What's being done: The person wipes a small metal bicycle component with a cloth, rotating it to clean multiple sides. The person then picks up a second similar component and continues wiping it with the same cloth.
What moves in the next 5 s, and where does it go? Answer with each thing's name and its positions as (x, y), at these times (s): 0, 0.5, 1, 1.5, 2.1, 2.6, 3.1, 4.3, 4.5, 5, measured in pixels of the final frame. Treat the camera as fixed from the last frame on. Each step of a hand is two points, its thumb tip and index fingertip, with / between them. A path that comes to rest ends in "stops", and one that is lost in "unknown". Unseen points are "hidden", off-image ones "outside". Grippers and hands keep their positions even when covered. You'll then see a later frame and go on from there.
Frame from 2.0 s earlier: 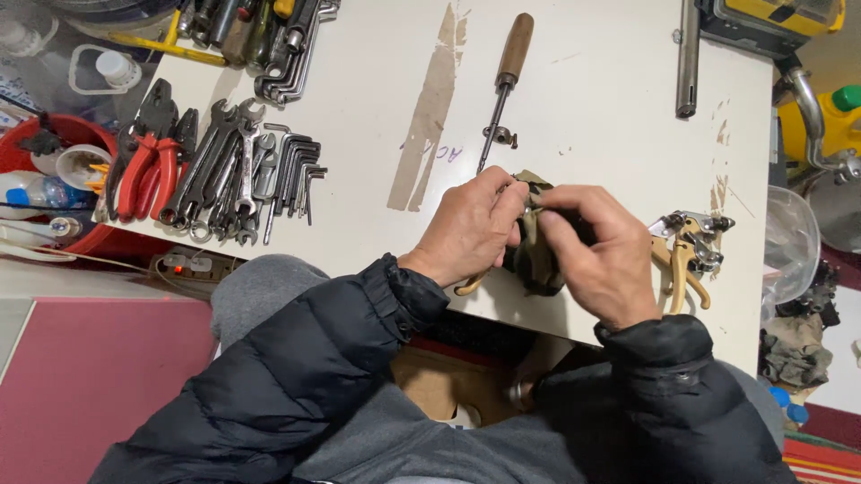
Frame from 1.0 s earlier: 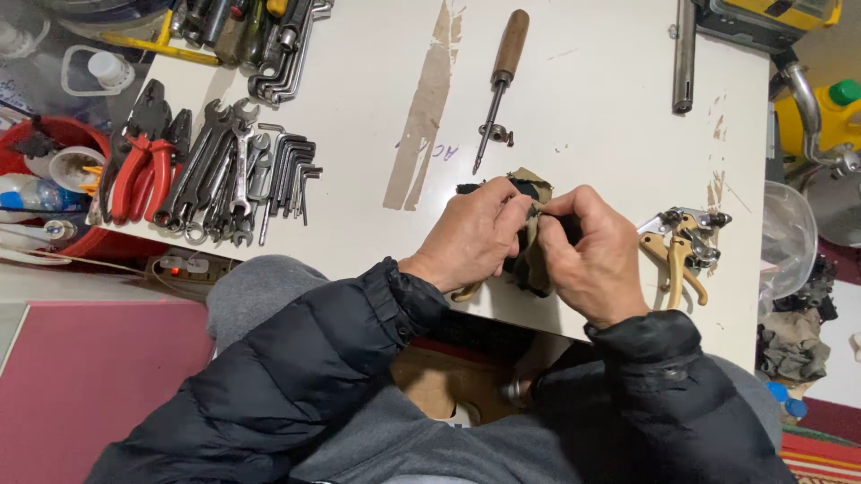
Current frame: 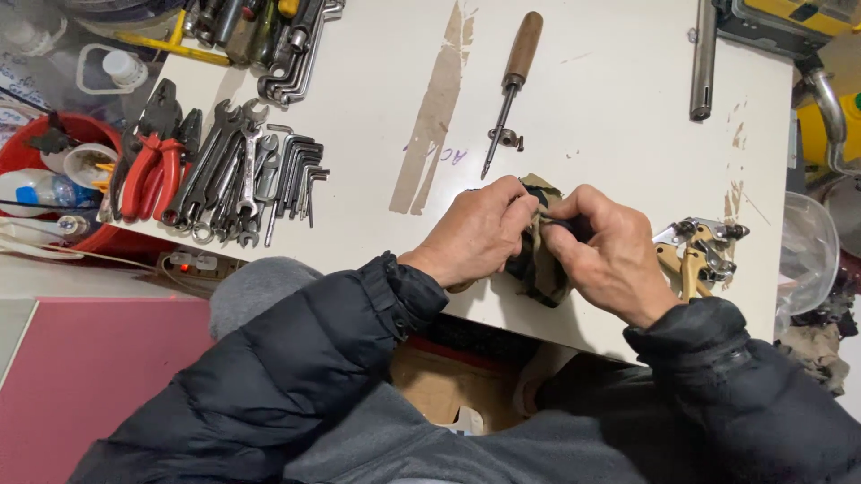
black and khaki striped cloth: (540, 247) (561, 224) (536, 238) (533, 241) (573, 219) (544, 242) (545, 215) (572, 209) (573, 216) (616, 200)
metal brake lever with tan handle: (495, 245) (504, 216) (498, 233) (493, 208) (492, 207) (503, 237) (501, 232) (501, 222) (500, 224) (481, 198)
left hand: (527, 200)/(526, 217) (534, 167)/(529, 191) (525, 189)/(519, 210) (509, 158)/(509, 177) (511, 162)/(505, 186) (538, 190)/(526, 205) (538, 185)/(526, 195) (537, 196)/(544, 190) (525, 196)/(524, 212) (499, 170)/(504, 189)
right hand: (550, 231)/(550, 215) (586, 177)/(591, 165) (543, 218)/(543, 207) (539, 220)/(553, 194) (611, 196)/(616, 180) (563, 221)/(561, 209) (554, 225)/(556, 195) (596, 211)/(593, 178) (606, 211)/(600, 174) (700, 198)/(718, 158)

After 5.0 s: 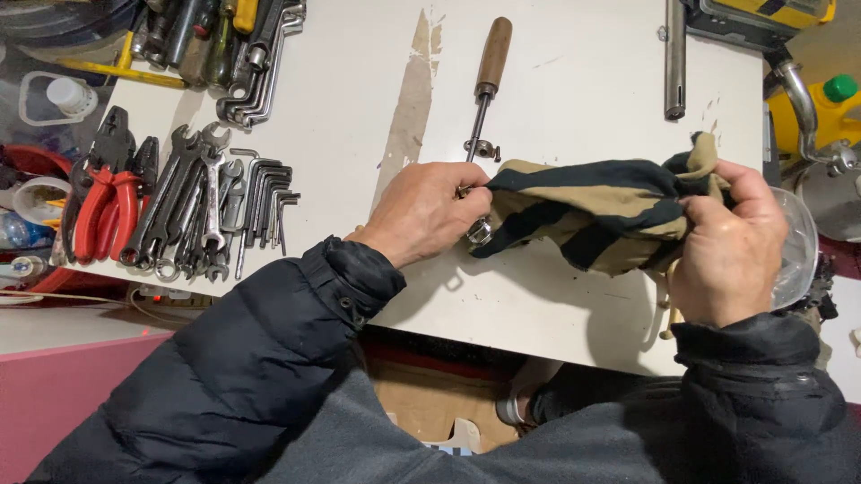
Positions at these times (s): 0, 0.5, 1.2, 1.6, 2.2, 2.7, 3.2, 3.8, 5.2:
black and khaki striped cloth: (599, 211) (539, 229) (522, 245) (549, 250) (530, 265) (526, 258) (560, 251) (538, 267) (505, 268)
metal brake lever with tan handle: (460, 221) (475, 241) (474, 257) (492, 265) (498, 277) (488, 266) (502, 267) (499, 269) (465, 271)
left hand: (477, 191)/(483, 208) (508, 210)/(514, 219) (509, 206)/(504, 224) (522, 208)/(505, 226) (520, 210)/(510, 229) (512, 195)/(502, 216) (531, 203)/(516, 220) (526, 208)/(510, 223) (488, 204)/(481, 226)
right hand: (683, 206)/(698, 165) (518, 249)/(513, 218) (534, 252)/(531, 233) (576, 210)/(583, 185) (553, 244)/(544, 223) (536, 241)/(537, 209) (595, 209)/(597, 185) (553, 222)/(543, 201) (515, 248)/(504, 232)

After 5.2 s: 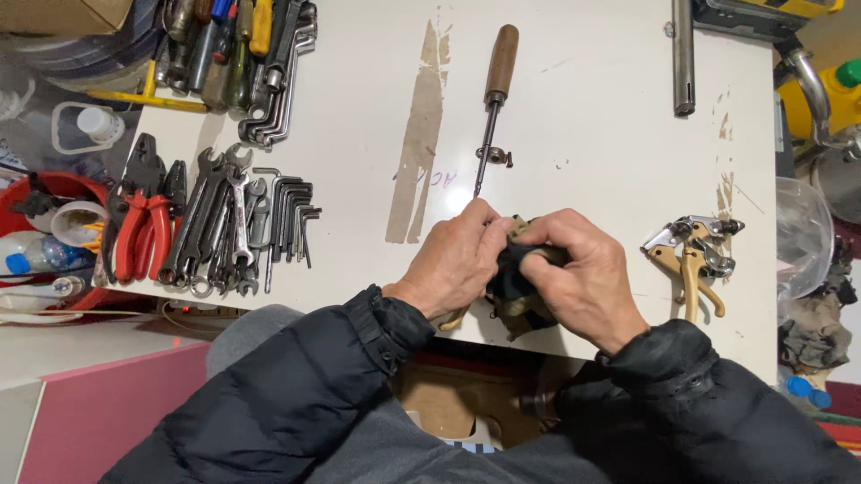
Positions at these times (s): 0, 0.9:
right hand: (529, 256)/(518, 241) (548, 235)/(545, 214)

